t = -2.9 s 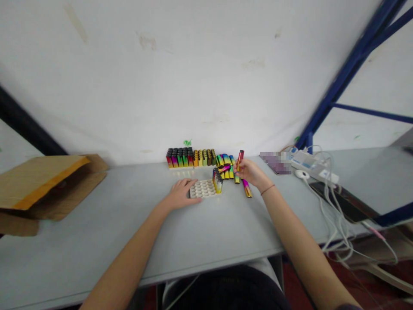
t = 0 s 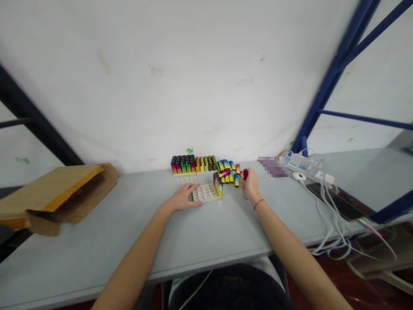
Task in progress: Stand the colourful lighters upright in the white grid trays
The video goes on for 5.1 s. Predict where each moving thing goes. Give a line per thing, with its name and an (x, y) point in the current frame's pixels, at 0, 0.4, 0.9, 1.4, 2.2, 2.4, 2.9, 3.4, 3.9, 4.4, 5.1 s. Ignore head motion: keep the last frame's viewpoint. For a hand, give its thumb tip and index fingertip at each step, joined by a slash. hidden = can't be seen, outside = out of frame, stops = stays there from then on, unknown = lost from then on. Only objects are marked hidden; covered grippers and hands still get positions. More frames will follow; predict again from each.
red and yellow lighter: (242, 173) (240, 171) (218, 170) (212, 177) (210, 180) stops
magenta and yellow lighter: (247, 193) (247, 193) (247, 193) (247, 193) (247, 193) (247, 193) (247, 193) (249, 186) (238, 171) (237, 175) (236, 176)

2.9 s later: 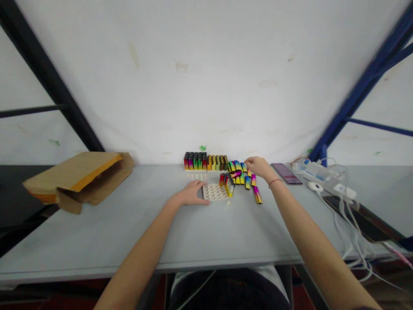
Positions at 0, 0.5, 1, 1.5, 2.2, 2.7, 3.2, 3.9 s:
magenta and yellow lighter: (257, 195) (260, 191) (252, 174) (251, 177) (249, 179) (238, 171) (223, 178) (222, 182)
right hand: (245, 165)/(242, 167) (254, 188)/(255, 188) (252, 164)/(249, 175) (251, 168)/(249, 179) (249, 169)/(246, 180) (239, 168)/(234, 164) (226, 175)/(222, 173) (225, 180)/(222, 179)

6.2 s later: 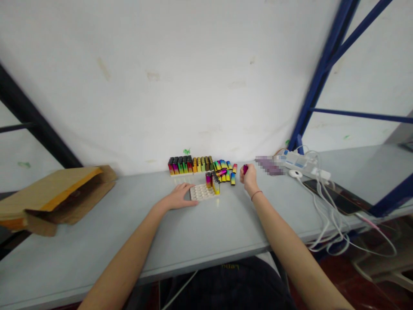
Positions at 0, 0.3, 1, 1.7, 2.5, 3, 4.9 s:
magenta and yellow lighter: hidden (234, 168) (210, 180) stops
blue and yellow lighter: (233, 179) hidden hidden hidden (235, 178) (238, 167) (234, 165)

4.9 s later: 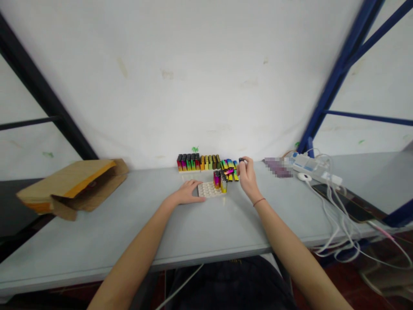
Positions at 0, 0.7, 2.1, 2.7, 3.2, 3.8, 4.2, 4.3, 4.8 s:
blue and yellow lighter: (242, 164) (221, 183) stops
red and yellow lighter: (242, 167) (242, 167) (245, 172) (244, 168) (239, 175) stops
right hand: (241, 163)/(238, 161) (222, 179)/(219, 177) (245, 172)/(247, 175) (239, 168)/(242, 165) (238, 166)/(236, 173) (241, 167)/(239, 174) (238, 169)/(238, 175) stops

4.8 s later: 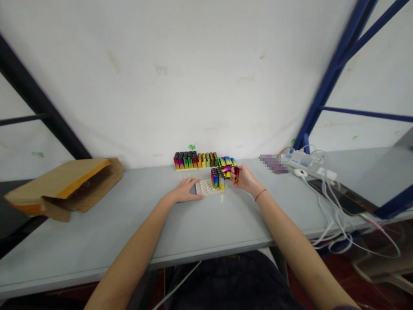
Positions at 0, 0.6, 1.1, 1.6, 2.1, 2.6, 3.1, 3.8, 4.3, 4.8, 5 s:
red and yellow lighter: (237, 174) (237, 162) (221, 179) (217, 184) stops
green and yellow lighter: (234, 173) (234, 173) (234, 173) (234, 173) (234, 173) (242, 175) (238, 167) (239, 166) (237, 166) (221, 164) (208, 165)
right hand: (235, 165)/(234, 172) (236, 160)/(236, 159) (221, 176)/(220, 170) (216, 183)/(216, 178) (237, 171)/(235, 167) (243, 178)/(244, 177) (231, 166)/(235, 174) (236, 164)/(239, 172) (236, 164)/(239, 171) (222, 153)/(221, 161) (203, 159)/(205, 166)

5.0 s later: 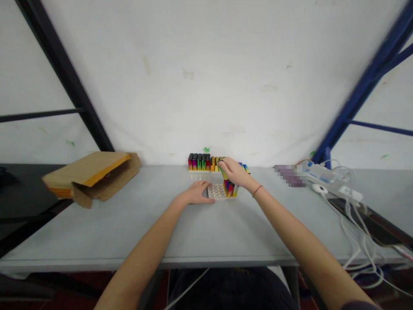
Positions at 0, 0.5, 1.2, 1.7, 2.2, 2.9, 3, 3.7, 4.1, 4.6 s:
green and yellow lighter: (223, 170) (222, 179) (221, 181) (221, 180) (221, 180) (221, 180) (221, 180) (221, 180) (221, 180) hidden
magenta and yellow lighter: hidden hidden hidden (240, 176) (255, 176) (260, 179) (261, 179) (265, 178) (256, 171) (222, 181)
right hand: (220, 163)/(221, 170) (222, 176)/(219, 175) (221, 172)/(220, 171) (241, 178)/(239, 176) (252, 171)/(253, 171) (260, 169)/(256, 179) (261, 170)/(258, 180) (267, 171)/(264, 179) (255, 162)/(253, 166) (220, 181)/(219, 178)

